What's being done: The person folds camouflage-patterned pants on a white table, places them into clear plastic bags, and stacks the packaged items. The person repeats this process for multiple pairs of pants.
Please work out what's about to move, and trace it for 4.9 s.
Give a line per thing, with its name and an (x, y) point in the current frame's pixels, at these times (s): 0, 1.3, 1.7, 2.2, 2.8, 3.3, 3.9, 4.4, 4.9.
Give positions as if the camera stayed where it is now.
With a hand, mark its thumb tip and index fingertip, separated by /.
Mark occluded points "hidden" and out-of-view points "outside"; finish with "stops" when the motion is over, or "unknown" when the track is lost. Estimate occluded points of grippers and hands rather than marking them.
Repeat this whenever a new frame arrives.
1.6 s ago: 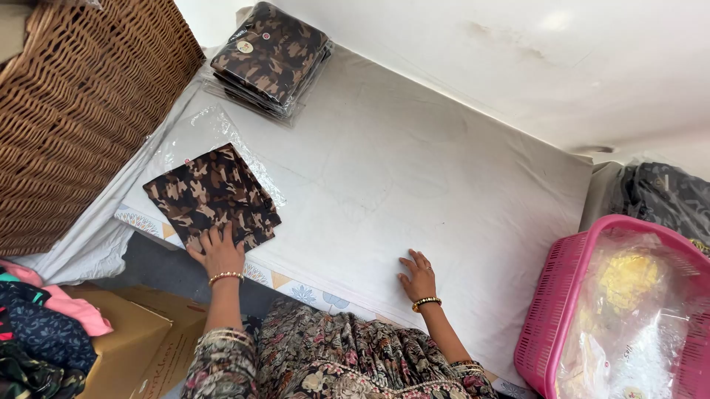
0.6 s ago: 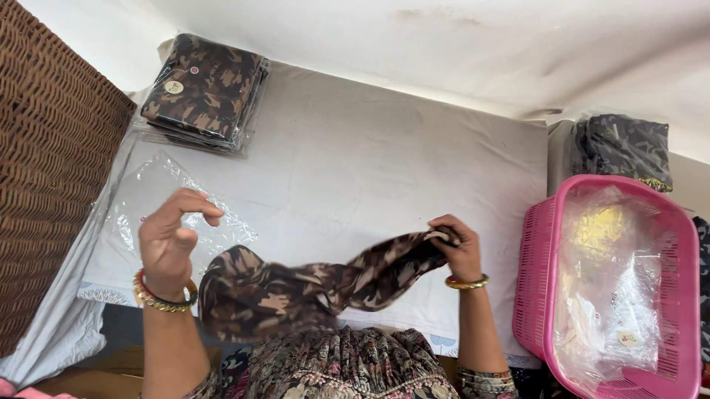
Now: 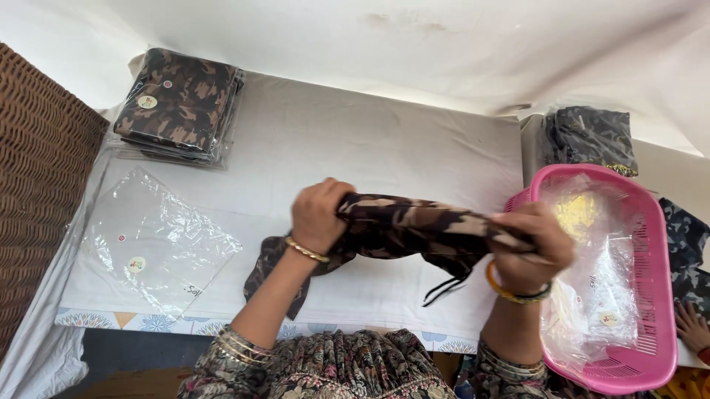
brown camouflage pants: (383, 227) (349, 253) (348, 253) (322, 252) stops
left hand: (350, 196)/(352, 193) (277, 270)/(283, 256) (387, 308)/(399, 303) (296, 236)/(310, 239) (310, 253)/(308, 259) (310, 257)/(303, 259) (347, 266)/(329, 272) (337, 267)/(331, 272) (342, 271)/(340, 276)
right hand: (496, 223)/(502, 215) (435, 283)/(434, 277) (420, 244)/(447, 238) (340, 289)/(331, 266) (344, 299)/(326, 285) (383, 262)/(392, 243) (370, 321)/(369, 295) (353, 279)/(356, 259) (349, 290)/(345, 276)

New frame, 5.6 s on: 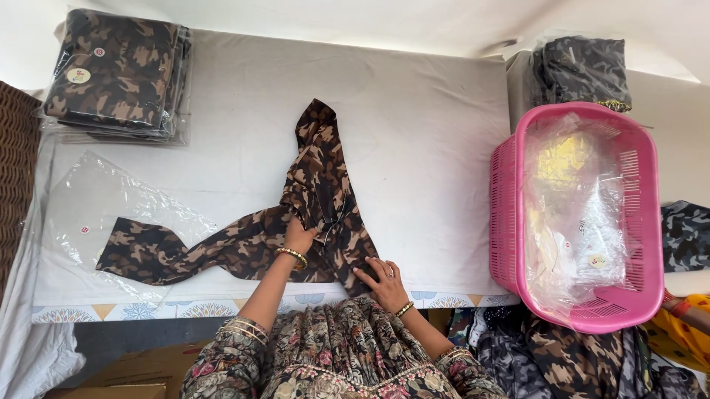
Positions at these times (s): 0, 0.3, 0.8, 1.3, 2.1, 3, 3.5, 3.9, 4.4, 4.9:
brown camouflage pants: (302, 222) (299, 219) (283, 220) (285, 223) (233, 208) (287, 191) (281, 206) (291, 188) (291, 207) (292, 208)
left hand: (317, 228)/(307, 222) (301, 231)/(293, 213) (298, 252)/(317, 228) (303, 216)/(296, 204) (249, 313)/(213, 288) (117, 228)/(116, 219) (108, 272)/(114, 269) (113, 214)/(107, 214) (161, 240)/(157, 244) (166, 233)/(154, 234)
right hand: (368, 293)/(354, 269) (357, 263)/(353, 261) (346, 222)/(330, 217) (324, 220)/(319, 207) (316, 223)/(313, 209) (424, 219)/(421, 211) (443, 199)/(435, 212) (481, 164)/(485, 164) (454, 215)/(456, 223) (454, 208)/(455, 212)

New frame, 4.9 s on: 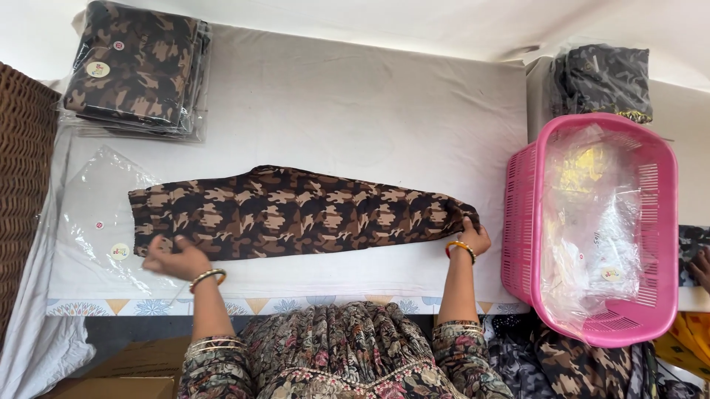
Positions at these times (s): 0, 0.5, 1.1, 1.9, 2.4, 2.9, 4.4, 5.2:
brown camouflage pants: (302, 213) (257, 212) (256, 213) (298, 216) (298, 216) (289, 218) (259, 223) (332, 187)
left hand: (178, 237)/(166, 238) (280, 212)/(278, 209) (277, 225)/(259, 208) (318, 238)/(306, 204) (314, 235)/(305, 203) (318, 222)/(323, 217) (195, 217)/(193, 221) (327, 182)/(329, 181)
right hand: (465, 217)/(466, 221) (342, 231)/(341, 221) (358, 222)/(363, 220) (418, 182)/(418, 178) (401, 226)/(411, 210) (369, 225)/(376, 211) (344, 246)/(340, 236) (364, 234)/(362, 227)

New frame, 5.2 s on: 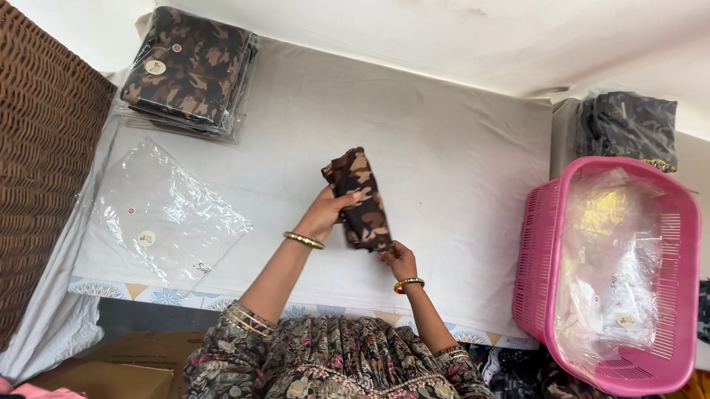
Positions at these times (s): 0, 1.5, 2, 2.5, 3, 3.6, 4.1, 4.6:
brown camouflage pants: (358, 201) (360, 207) (362, 207) (369, 204) (359, 213) (366, 213) stops
clear plastic bag with stickers: (607, 272) (607, 272) (607, 272) (607, 272) (607, 272) (607, 272) (621, 272) (631, 273)
left hand: (358, 194)/(359, 194) (333, 234)/(318, 228) (346, 236)/(336, 223) (363, 253)/(348, 219) (327, 230)/(327, 230) (345, 243)/(334, 234) (347, 244)/(342, 236) (346, 246)/(340, 236)
right hand: (381, 251)/(381, 244) (377, 244)/(393, 236) (373, 241)/(379, 225) (368, 232)/(378, 218) (375, 233)/(398, 221) (562, 258)/(571, 250) (564, 260)/(567, 252) (588, 235)/(592, 233)

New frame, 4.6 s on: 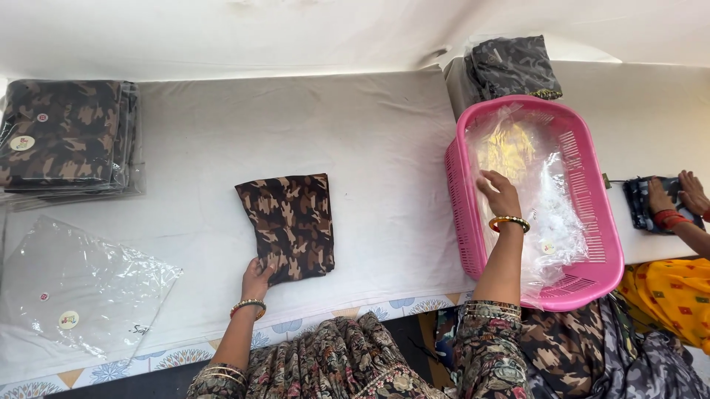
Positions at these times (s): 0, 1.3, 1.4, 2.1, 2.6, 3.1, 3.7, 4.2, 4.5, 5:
brown camouflage pants: (290, 226) (285, 234) (285, 237) (277, 246) (277, 245) (286, 241) (341, 278) (428, 255) (345, 219) (319, 227)
clear plastic bag with stickers: (527, 199) (329, 141) (302, 168) (296, 188) (313, 177) (313, 177) (325, 184) (322, 204) (313, 199) (313, 199)
left hand: (274, 263)/(268, 255) (260, 272)/(254, 259) (255, 276)/(249, 262) (259, 276)/(242, 270) (262, 278)/(243, 263) (294, 287)/(279, 255) (286, 240)/(287, 241) (305, 276)/(318, 269) (309, 252)/(315, 246) (292, 272)/(290, 241)
right hand: (480, 178)/(486, 175) (362, 208)/(340, 196) (364, 206)/(346, 202) (316, 260)/(309, 266) (298, 270)/(315, 259) (293, 274)/(305, 246) (356, 306)/(355, 279) (426, 278)/(433, 249) (346, 255)/(363, 220) (352, 254)/(358, 229)

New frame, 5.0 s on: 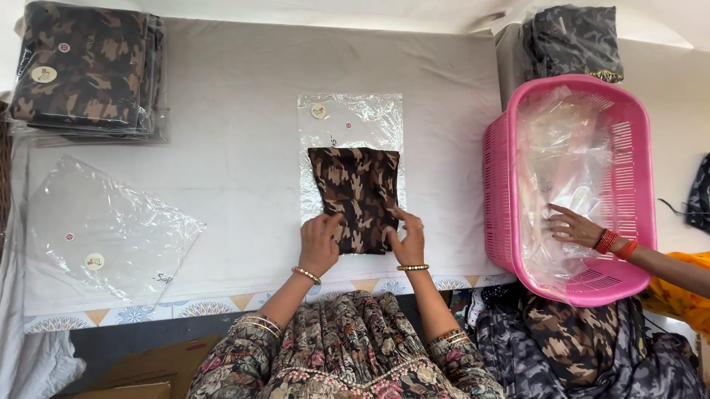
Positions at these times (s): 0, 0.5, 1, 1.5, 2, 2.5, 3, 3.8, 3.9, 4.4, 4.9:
left hand: (326, 240)/(327, 209) (358, 218)/(361, 203) (355, 225)/(359, 219) (339, 207)/(333, 200) (330, 206)/(330, 199) (334, 205)/(334, 196) (334, 204)/(332, 193) (343, 213)/(342, 200) (351, 224)/(354, 205) (342, 239)/(347, 205) (341, 234)/(328, 210)
right hand: (388, 229)/(398, 205) (385, 212)/(388, 206) (394, 239)/(398, 226) (369, 229)/(367, 221) (355, 219)/(356, 204) (351, 206)/(362, 196) (351, 202)/(366, 192) (377, 238)/(379, 234) (379, 247)/(382, 244) (372, 227)/(377, 223) (376, 231)/(396, 215)

